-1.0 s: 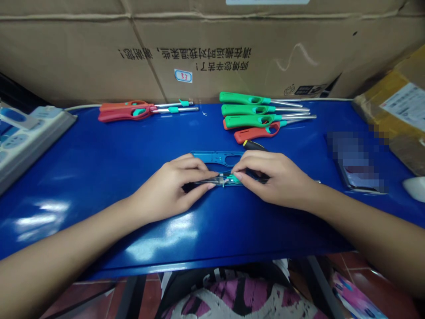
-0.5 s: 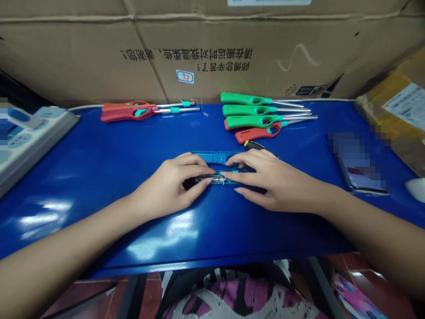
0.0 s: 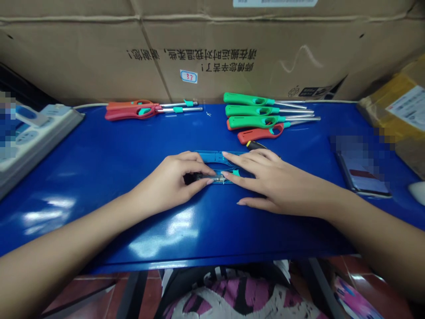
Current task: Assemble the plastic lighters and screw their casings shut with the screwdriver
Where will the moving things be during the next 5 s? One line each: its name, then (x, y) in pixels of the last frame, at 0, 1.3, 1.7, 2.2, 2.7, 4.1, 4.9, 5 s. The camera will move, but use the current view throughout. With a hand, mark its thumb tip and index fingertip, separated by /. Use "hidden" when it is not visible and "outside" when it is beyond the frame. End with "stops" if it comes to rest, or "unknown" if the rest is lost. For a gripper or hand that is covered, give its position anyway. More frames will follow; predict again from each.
left hand: (213, 180)/(219, 177) (211, 186)/(229, 180) (212, 186)/(231, 181) (212, 186)/(230, 180) stops
right hand: (241, 201)/(224, 177) (263, 177)/(263, 179) (263, 176)/(263, 180) (261, 178)/(268, 184) (262, 177)/(270, 185) (262, 177)/(264, 183) stops

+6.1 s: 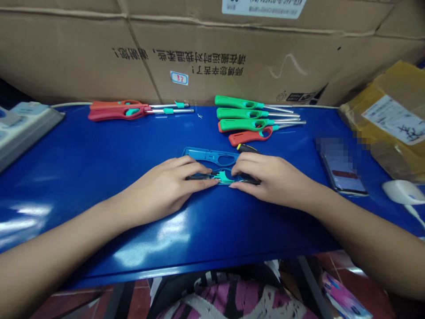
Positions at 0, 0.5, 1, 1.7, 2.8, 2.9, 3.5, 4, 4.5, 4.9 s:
blue lighter casing cover: (213, 157) (213, 157) (213, 157) (217, 155) (215, 181) (215, 180) (212, 179) stops
left hand: (198, 187)/(219, 182) (196, 188)/(220, 182) (198, 187)/(221, 181) (191, 166)/(201, 155) (200, 192)/(209, 177) (199, 192)/(208, 177) (198, 189)/(203, 176) (197, 187)/(203, 175) (196, 188)/(202, 176) (196, 190)/(202, 179)
right hand: (234, 186)/(234, 179) (238, 181)/(231, 185) (239, 179)/(230, 182) (240, 169)/(240, 170) (236, 189)/(230, 176) (236, 187)/(229, 174) (233, 187)/(226, 174) stops

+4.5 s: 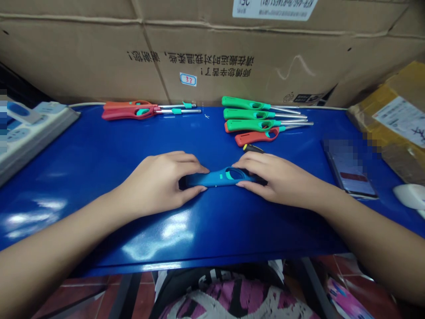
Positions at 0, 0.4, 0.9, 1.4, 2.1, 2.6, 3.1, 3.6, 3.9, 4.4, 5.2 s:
blue lighter body with green trigger and metal nozzle: (223, 182) (223, 182) (226, 172) (224, 170) (224, 170) (223, 171) (210, 148) (217, 165) (216, 163) (216, 167) (221, 178)
blue lighter casing cover: (218, 177) (218, 178) (222, 167) (220, 167) (219, 166) (218, 169) (202, 147) (210, 165) (209, 163) (210, 167) (215, 179)
left hand: (204, 186)/(209, 175) (203, 188)/(209, 177) (209, 179)/(210, 168) (205, 176)/(208, 168) (216, 174)/(218, 164) (215, 174)/(214, 167) (195, 147)/(194, 144) (208, 171)/(209, 164) (208, 174)/(207, 165) (211, 176)/(209, 172) (216, 183)/(220, 177)
right hand: (240, 184)/(232, 173) (239, 185)/(232, 173) (247, 174)/(243, 169) (244, 175)/(244, 168) (242, 177)/(231, 166) (243, 176)/(236, 165) (257, 159)/(251, 153) (248, 173)/(237, 161) (249, 168)/(246, 165) (247, 172)/(247, 170) (242, 183)/(243, 180)

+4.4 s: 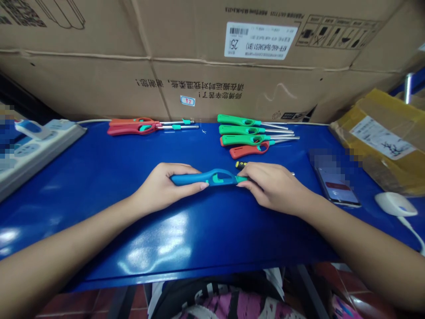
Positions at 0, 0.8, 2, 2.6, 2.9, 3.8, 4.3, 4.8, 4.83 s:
blue lighter body with green trigger and metal nozzle: (212, 179) (217, 189) (227, 192) (221, 194) (221, 195) (227, 200) (234, 200) stops
blue lighter casing cover: (207, 179) (211, 190) (223, 190) (216, 192) (217, 193) (223, 198) (230, 199) stops
black and yellow screwdriver: (242, 165) (242, 165) (248, 165) (227, 166) (211, 160) (228, 158) (253, 149) (243, 161) (242, 161)
tiny silver screw: hidden hidden hidden hidden hidden (198, 164) (214, 161) (202, 180) (202, 180)
left hand: (208, 187)/(206, 183) (212, 194)/(216, 188) (207, 198)/(216, 184) (208, 206)/(212, 191) (209, 206)/(212, 190) (216, 218)/(218, 194) (207, 179)/(203, 167) (208, 185)/(209, 178) (208, 185)/(210, 179)
right hand: (240, 183)/(241, 181) (235, 193)/(237, 190) (242, 170)/(242, 163) (232, 177)/(226, 168) (222, 163)/(206, 156) (229, 162)/(229, 155) (264, 138)/(265, 142) (253, 149)/(251, 154) (253, 149)/(251, 154)

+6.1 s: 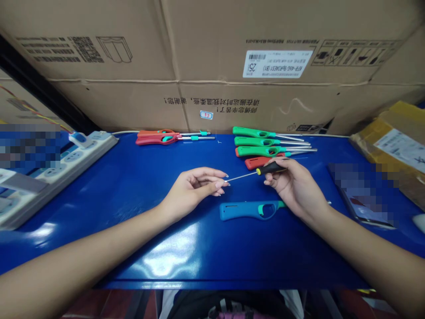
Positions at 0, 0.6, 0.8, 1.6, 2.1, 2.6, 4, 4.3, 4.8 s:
black and yellow screwdriver: (265, 169) (264, 168) (264, 168) (256, 187) (256, 193) (249, 196) (275, 173) (273, 175) (266, 186)
tiny silver screw: (226, 181) (224, 179) (224, 180) (222, 217) (220, 215) (215, 219) (230, 202) (229, 204) (227, 208)
left hand: (226, 185)/(226, 177) (224, 184)/(223, 180) (224, 185)/(224, 181) (229, 219)/(238, 193) (231, 220)/(239, 195) (231, 221)/(240, 196) (232, 205)/(235, 207) (231, 206)/(234, 209) (231, 210)/(234, 206)
right hand: (275, 159)/(272, 163) (276, 154)/(272, 160) (276, 153)/(269, 158) (257, 160)/(258, 173) (260, 172)/(257, 181) (252, 175)/(251, 184) (290, 140)/(282, 159) (286, 145)/(280, 162) (272, 162)/(272, 174)

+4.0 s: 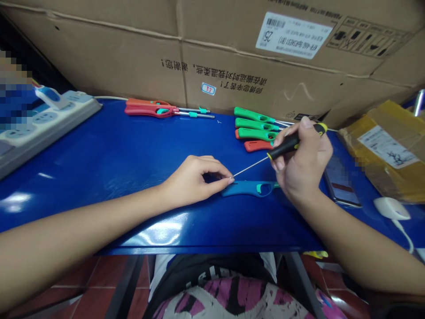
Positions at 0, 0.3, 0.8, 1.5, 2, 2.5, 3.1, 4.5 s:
black and yellow screwdriver: (281, 150) (280, 151) (274, 159) (270, 168) (268, 169) (266, 170) (267, 173) (255, 153)
tiny silver screw: (232, 177) (232, 178) (230, 182) (228, 187) (227, 187) (228, 185) (228, 188) hidden
left hand: (232, 181)/(234, 183) (232, 182)/(234, 185) (230, 186)/(233, 183) (230, 198)/(233, 182) stops
right hand: (304, 115)/(289, 136) (300, 120)/(288, 139) (287, 134)/(282, 148) (278, 148)/(272, 159) (274, 149)/(270, 159) (272, 151)/(269, 160) (270, 155)/(268, 164) (233, 166)/(225, 147)

